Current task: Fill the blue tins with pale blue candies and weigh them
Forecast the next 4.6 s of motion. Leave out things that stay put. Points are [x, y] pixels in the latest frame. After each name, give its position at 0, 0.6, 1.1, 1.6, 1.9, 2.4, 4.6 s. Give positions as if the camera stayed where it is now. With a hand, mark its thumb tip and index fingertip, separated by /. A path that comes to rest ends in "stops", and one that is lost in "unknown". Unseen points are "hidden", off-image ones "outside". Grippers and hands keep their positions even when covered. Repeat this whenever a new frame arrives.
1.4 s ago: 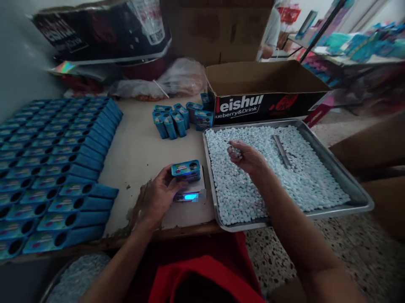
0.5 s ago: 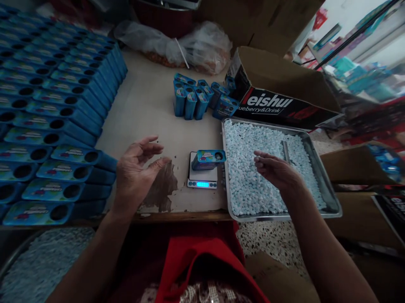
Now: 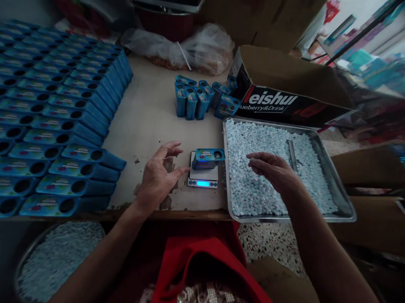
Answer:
blue candy tin: [209, 157] [238, 148] [223, 145] [212, 150] [214, 162] [210, 162] [101, 147]
left hand: [189, 166]/[182, 144] [227, 154]/[241, 150] [219, 153]/[213, 141] [214, 159]/[208, 145] [217, 169]/[212, 155] [198, 158]/[193, 137] [102, 155]/[111, 139]
right hand: [251, 160]/[247, 157] [252, 146]/[244, 150] [250, 157]/[246, 151] [263, 142]/[252, 141] [256, 138]/[246, 136] [233, 152]/[219, 143] unknown

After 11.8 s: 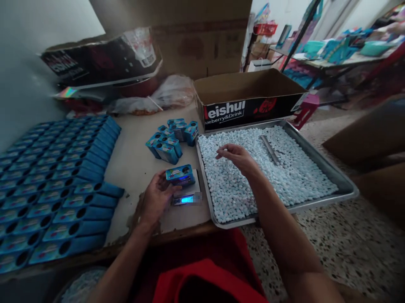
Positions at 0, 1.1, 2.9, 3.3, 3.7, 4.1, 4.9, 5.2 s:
blue candy tin: [180, 175] [183, 175] [183, 175] [183, 174] [135, 189] [144, 211] [167, 209] [130, 179]
blue candy tin: [168, 151] [168, 151] [168, 152] [160, 153] [177, 170] [178, 179] stops
left hand: [181, 184]/[170, 170] [158, 189]/[148, 176] unknown
right hand: [220, 151]/[219, 153] [215, 156]/[216, 152] [173, 150]/[167, 149] [158, 161]/[165, 146] [164, 176]/[186, 167] [171, 176]/[189, 174] [177, 201]/[174, 205] [178, 171]/[180, 170]

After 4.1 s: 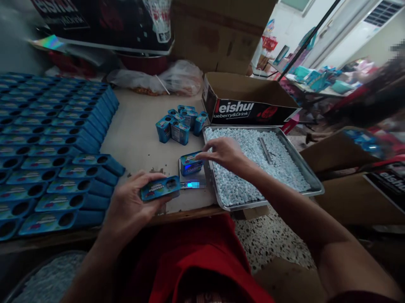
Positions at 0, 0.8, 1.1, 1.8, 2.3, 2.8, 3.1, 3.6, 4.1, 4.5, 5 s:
blue candy tin: [160, 189] [184, 188] [147, 155] [110, 160] [94, 150] stops
blue candy tin: [191, 163] [193, 162] [193, 162] [193, 162] [193, 162] [242, 137] [249, 139] [236, 138] [194, 160] stops
left hand: [170, 191]/[163, 176] [194, 194]/[191, 182] [153, 159]/[146, 145] [119, 151]/[116, 149] [185, 173]/[177, 163] [241, 134]/[245, 137] [248, 135]/[252, 136] [231, 137]/[235, 133] [195, 168]/[184, 156] [158, 169]/[147, 161] [168, 171]/[163, 166]
right hand: [190, 158]/[204, 159] [201, 179]/[198, 182] [211, 151]/[209, 151] [234, 173]/[233, 163] [229, 166]/[230, 163] [237, 139]/[230, 139] [236, 140]/[234, 138] [236, 141]/[233, 140] [233, 141]/[232, 141] [231, 145]/[230, 145] [231, 144]/[233, 143]

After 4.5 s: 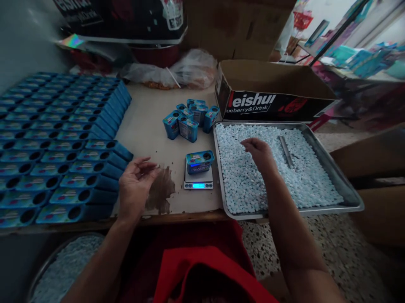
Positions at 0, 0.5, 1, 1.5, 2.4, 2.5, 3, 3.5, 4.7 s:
blue candy tin: [199, 161] [199, 161] [199, 161] [196, 160] [200, 160] [199, 160] [162, 123] [118, 135] hidden
blue candy tin: [188, 129] [188, 129] [188, 129] [188, 129] [188, 129] [188, 129] [188, 129] [188, 129] [199, 164]
left hand: [161, 169]/[151, 159] [170, 172]/[165, 166] [184, 170]/[179, 155] [175, 172]/[173, 157] [189, 164]/[185, 149] [196, 166]/[192, 146] [165, 125]/[163, 115] [117, 137]/[131, 131] [159, 183]/[168, 178]
right hand: [244, 144]/[242, 145] [244, 144]/[246, 143] [209, 151]/[209, 153] [209, 152]/[197, 153] [235, 155]/[236, 156] [221, 153]/[221, 154] [205, 125]/[202, 127] [201, 122]/[185, 123] [247, 179]/[240, 169]

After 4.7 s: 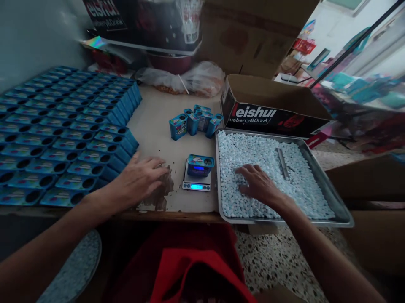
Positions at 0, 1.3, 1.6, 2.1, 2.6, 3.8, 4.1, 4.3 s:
blue candy tin: [201, 165] [218, 152] [254, 144] [262, 145] [233, 137] [198, 162] stops
left hand: [161, 179]/[169, 176] [212, 151]/[219, 148] [252, 138]/[256, 140] [265, 139]/[267, 143] [230, 141]/[228, 132] [159, 168]/[154, 156] [167, 169]/[163, 156] [178, 169]/[173, 150]
right hand: [244, 185]/[238, 175] [235, 149]/[234, 151] [252, 143]/[244, 143] [252, 145]/[252, 143] [245, 147]/[247, 147] [247, 155]/[250, 150] [230, 152]/[228, 150] [217, 149]/[216, 148]

